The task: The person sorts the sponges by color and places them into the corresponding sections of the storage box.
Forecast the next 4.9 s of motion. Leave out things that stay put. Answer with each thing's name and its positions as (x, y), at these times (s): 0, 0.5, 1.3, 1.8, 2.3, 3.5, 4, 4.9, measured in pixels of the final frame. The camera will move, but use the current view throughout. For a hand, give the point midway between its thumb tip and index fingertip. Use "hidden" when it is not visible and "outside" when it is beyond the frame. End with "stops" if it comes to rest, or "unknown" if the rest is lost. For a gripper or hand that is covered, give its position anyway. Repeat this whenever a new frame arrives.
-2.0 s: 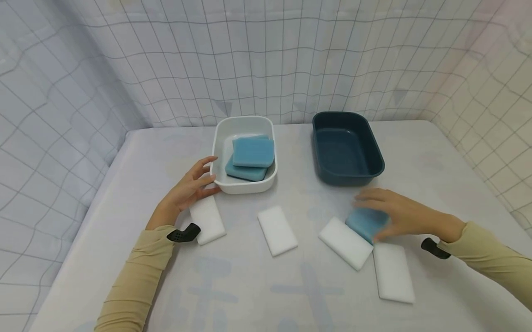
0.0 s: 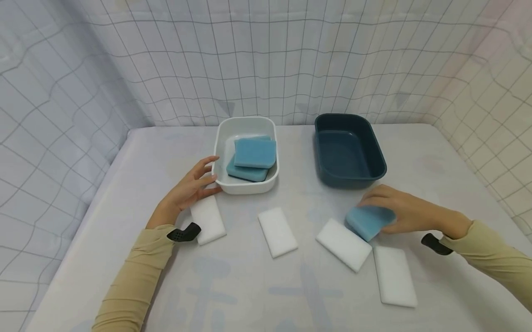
blue sponge: (369, 222) (371, 219) (343, 214) (314, 197) (292, 186) (250, 169) (245, 165) (251, 172)
right hand: (362, 218) (362, 214) (334, 211) (306, 196) (283, 185) (242, 170) (236, 167) (241, 169)

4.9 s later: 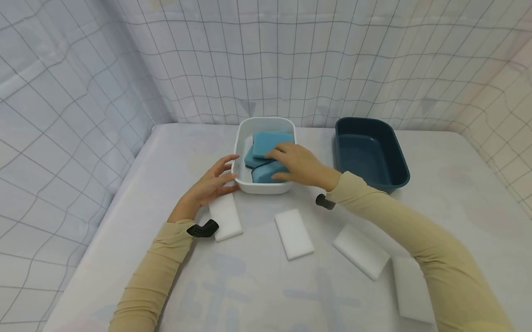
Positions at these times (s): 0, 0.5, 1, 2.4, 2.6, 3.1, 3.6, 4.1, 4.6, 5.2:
left hand: (230, 165) (230, 165) (228, 164) (210, 203) (212, 207) (215, 220) (219, 231) (219, 227) (219, 228) (224, 228)
right hand: (261, 169) (265, 167) (276, 164) (375, 150) (388, 150) (396, 162) (390, 170) stops

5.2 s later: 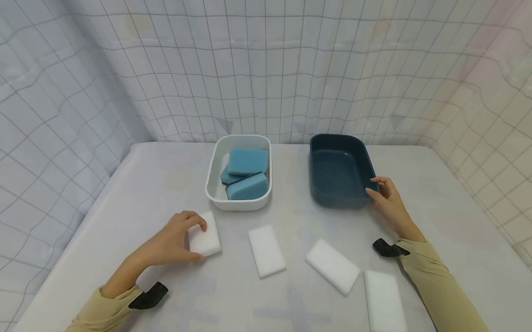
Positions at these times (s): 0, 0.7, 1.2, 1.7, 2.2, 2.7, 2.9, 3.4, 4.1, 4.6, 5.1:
white sponge: (205, 234) (226, 230) (257, 215) (283, 198) (302, 188) (320, 178) (326, 174) (334, 172) (336, 177) stops
left hand: (195, 245) (217, 240) (248, 226) (274, 206) (293, 195) (311, 185) (315, 182) (323, 178) (325, 177) (324, 175) (320, 176)

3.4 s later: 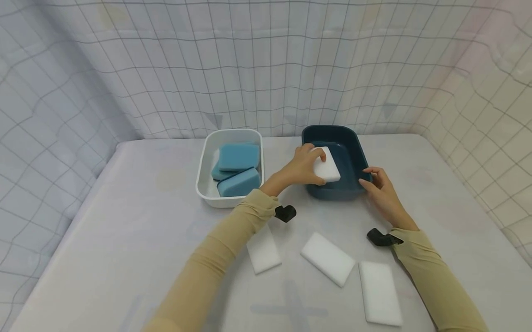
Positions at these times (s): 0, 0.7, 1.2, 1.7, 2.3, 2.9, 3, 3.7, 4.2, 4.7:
left hand: (315, 171) (318, 170) (316, 168) (312, 169) (304, 175) (294, 186) (293, 190) (280, 216) (269, 224) (258, 236)

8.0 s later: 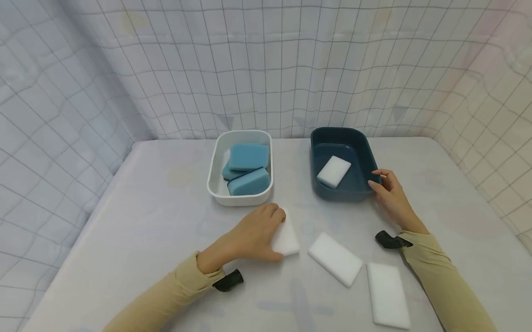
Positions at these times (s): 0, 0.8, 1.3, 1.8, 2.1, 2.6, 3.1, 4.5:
white sponge: (284, 233) (304, 210) (313, 198) (327, 184) (333, 179) (338, 172) (344, 168) (338, 173)
left hand: (273, 236) (294, 214) (303, 201) (315, 187) (321, 182) (327, 175) (333, 172) (332, 170)

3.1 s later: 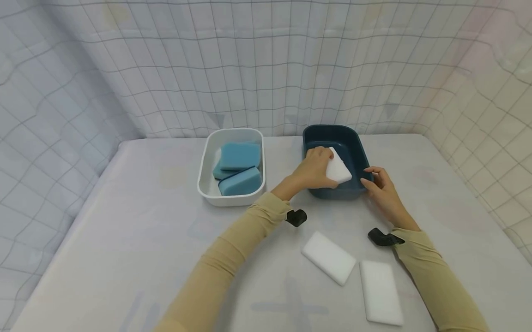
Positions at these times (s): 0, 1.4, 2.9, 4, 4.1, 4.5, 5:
white sponge: (337, 166) (330, 172) stops
left hand: (325, 170) (324, 169) (316, 229) (307, 252) stops

